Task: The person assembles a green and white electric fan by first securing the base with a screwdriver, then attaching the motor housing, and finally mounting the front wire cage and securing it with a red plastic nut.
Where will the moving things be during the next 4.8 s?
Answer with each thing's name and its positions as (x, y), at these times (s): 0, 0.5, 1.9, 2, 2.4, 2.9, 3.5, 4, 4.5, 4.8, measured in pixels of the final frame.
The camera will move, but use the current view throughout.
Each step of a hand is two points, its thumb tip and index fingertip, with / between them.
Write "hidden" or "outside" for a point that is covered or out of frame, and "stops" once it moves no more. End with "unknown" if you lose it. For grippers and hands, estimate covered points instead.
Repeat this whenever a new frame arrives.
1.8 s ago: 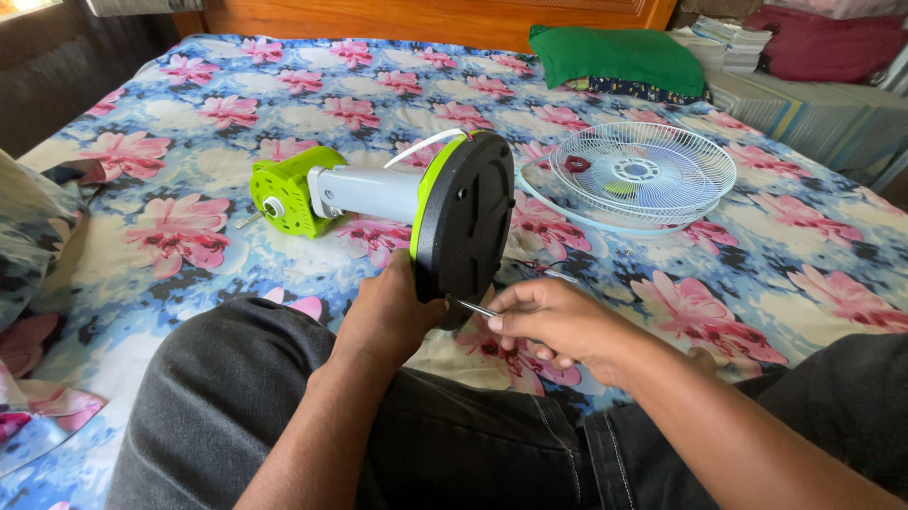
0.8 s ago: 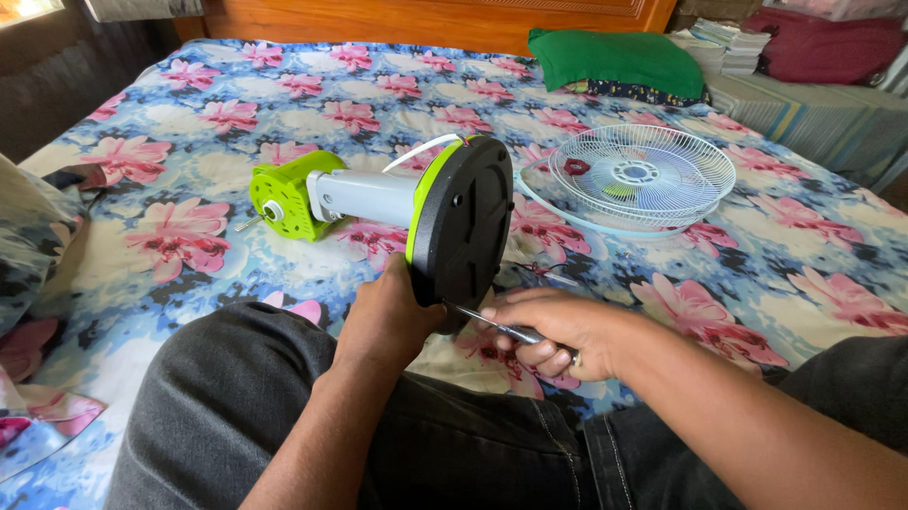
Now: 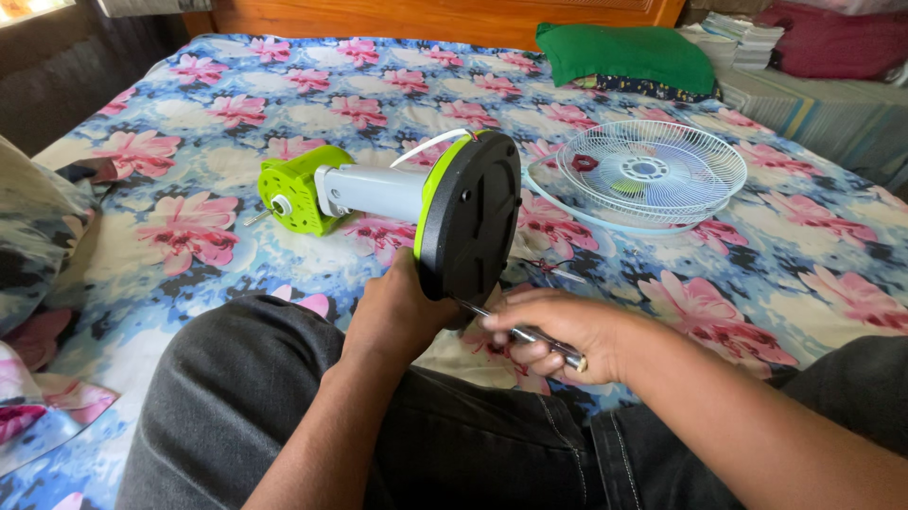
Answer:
clear-handled screwdriver: (526, 334) (520, 337) (518, 336) (515, 333) (517, 333) (514, 330) (505, 318) (503, 316) (506, 316) (517, 334)
right hand: (491, 320)/(487, 331) (497, 341)/(490, 339) (501, 314)/(503, 334) (498, 317)/(479, 339) (498, 309)/(472, 338) (494, 308)/(483, 330) (482, 328)/(478, 328) (483, 318)/(474, 318) (488, 315)/(482, 319) (495, 332)/(493, 332)

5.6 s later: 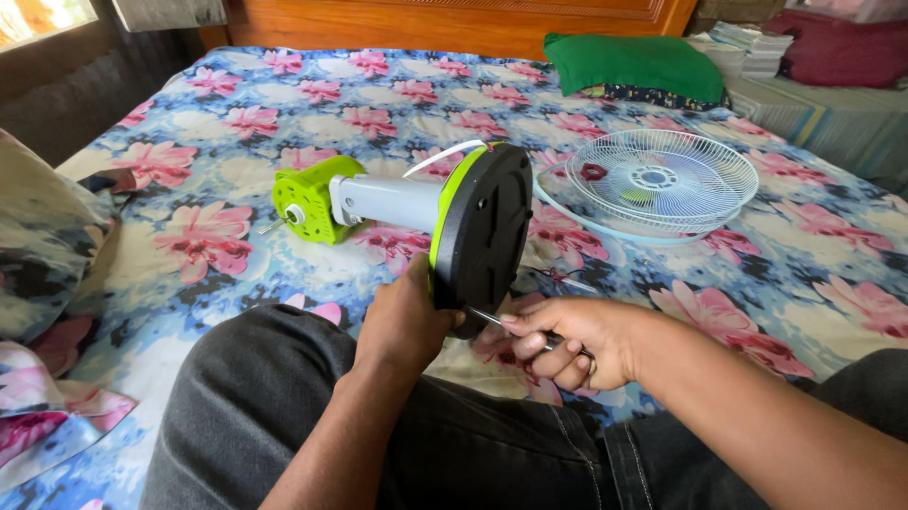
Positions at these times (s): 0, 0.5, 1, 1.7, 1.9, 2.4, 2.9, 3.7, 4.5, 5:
green and white electric fan body: (407, 204) (410, 205) (410, 204) (406, 200) (400, 204) (408, 205) (399, 175) (413, 157) (487, 203) (477, 219)
clear-handled screwdriver: (532, 336) (534, 340) (536, 336) (543, 337) (610, 367) (605, 373) stops
left hand: (462, 319)/(430, 276) (462, 321)/(431, 279) (463, 320)/(431, 279) (459, 317)/(425, 277) (446, 312)/(422, 278) (409, 186)/(451, 213) (437, 170)/(436, 184) (454, 208)/(395, 165) (495, 276)/(458, 200) (496, 271)/(462, 194)
right hand: (504, 321)/(487, 352) (504, 317)/(480, 354) (505, 315)/(488, 348) (514, 331)/(523, 349) (569, 356)/(584, 359) (489, 125)/(479, 118) (481, 110)/(481, 116) (631, 269)/(647, 303) outside outside

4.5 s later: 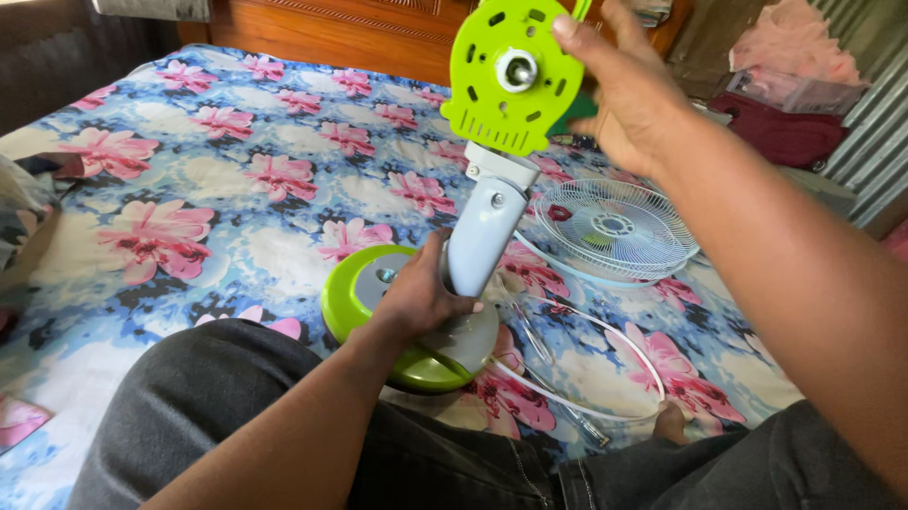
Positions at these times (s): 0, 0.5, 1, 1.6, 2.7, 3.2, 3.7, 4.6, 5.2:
green and white electric fan body: (480, 238) (469, 253) (473, 254) (467, 245) (465, 243) (464, 248) (464, 251) (469, 250) (459, 249)
left hand: (477, 309)/(447, 230) (480, 305)/(453, 226) (484, 305)/(452, 226) (481, 298)/(444, 224) (482, 298)/(447, 225) (483, 300)/(449, 227) (484, 303)/(448, 228) (484, 306)/(451, 229) (470, 199)/(423, 168)
right hand: (565, 32)/(574, 5) outside/(528, 2) outside (548, 91)/(562, 20) (573, 93)/(573, 70) (566, 108)/(595, 57) (534, 121)/(567, 44) (551, 121)/(576, 50) (584, 101)/(577, 62)

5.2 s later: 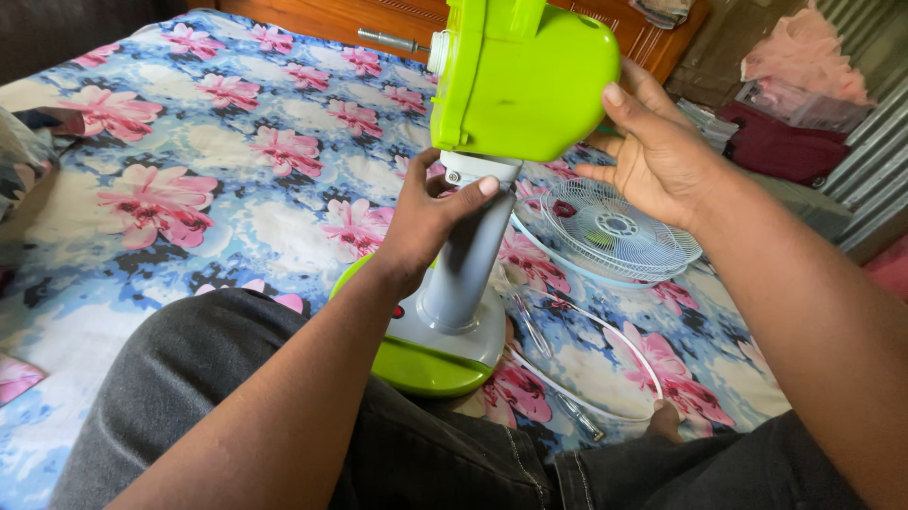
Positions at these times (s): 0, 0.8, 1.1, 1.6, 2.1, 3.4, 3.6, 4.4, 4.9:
green and white electric fan body: (472, 234) (468, 232) (467, 234) (466, 239) (513, 257) (550, 272) (557, 270) (547, 175) (516, 196)
left hand: (489, 184)/(441, 150) (488, 181)/(450, 143) (487, 180)/(454, 147) (471, 162)/(450, 142) (465, 177)/(509, 163) (578, 344)/(567, 269) (578, 329)/(564, 268) outside/(523, 36) (327, 94)/(428, 73)
right hand: (612, 93)/(606, 54) (592, 80)/(579, 74) (611, 81)/(614, 62) (603, 90)/(603, 53) (669, 148)/(655, 103) (867, 191)/(720, 159) (832, 192)/(715, 140) (709, 185)/(677, 188) (787, 175)/(695, 214)

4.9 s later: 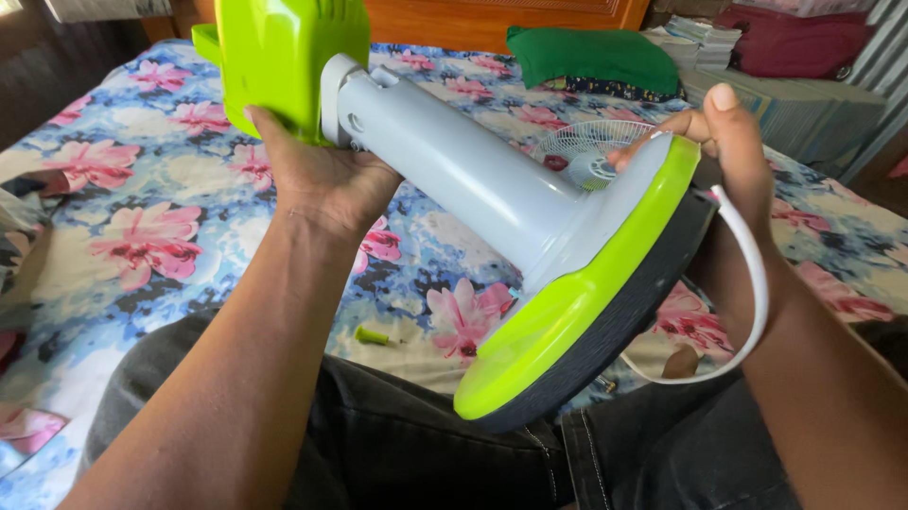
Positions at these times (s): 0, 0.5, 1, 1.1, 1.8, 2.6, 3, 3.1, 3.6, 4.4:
green and white electric fan body: (454, 170) (441, 187) (445, 185) (436, 189) (417, 222) (415, 223) (415, 198) (411, 198) (427, 188) (398, 211)
left hand: (240, 108)/(339, 60) (239, 146)/(330, 108) (232, 128)/(326, 102) (232, 127)/(327, 110) (241, 146)/(324, 123) (237, 158)/(329, 120) (213, 146)/(298, 103) (209, 143)/(292, 101) (214, 138)/(298, 95) (217, 150)/(310, 105)
right hand: (730, 84)/(646, 147) (680, 157)/(624, 191) (643, 219)/(593, 245) (655, 206)/(601, 234) (663, 142)/(617, 180) (655, 141)/(616, 172) (677, 127)/(635, 157) (652, 147)/(645, 158) (629, 205)/(590, 235) (659, 149)/(615, 180)

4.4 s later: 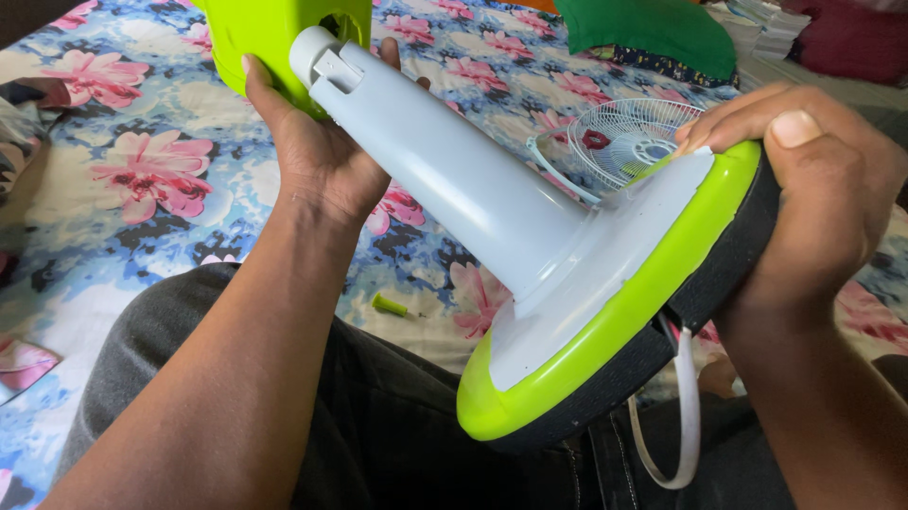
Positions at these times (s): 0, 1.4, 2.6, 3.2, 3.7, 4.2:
green and white electric fan body: (447, 173) (452, 136) (446, 170) (262, 57) (344, 62) (486, 176)
small green plastic knob: (390, 305) (390, 305) (390, 305) (390, 305) (495, 210) (650, 69)
left hand: (240, 74)/(351, 35) outside (476, 164)/(453, 117) (264, 2)/outside (366, 37)/outside (513, 176)/(495, 140)
right hand: (806, 138)/(721, 169) (619, 184)/(587, 188) (570, 289)/(570, 290) (456, 313)/(433, 292) (457, 315)/(445, 306) outside

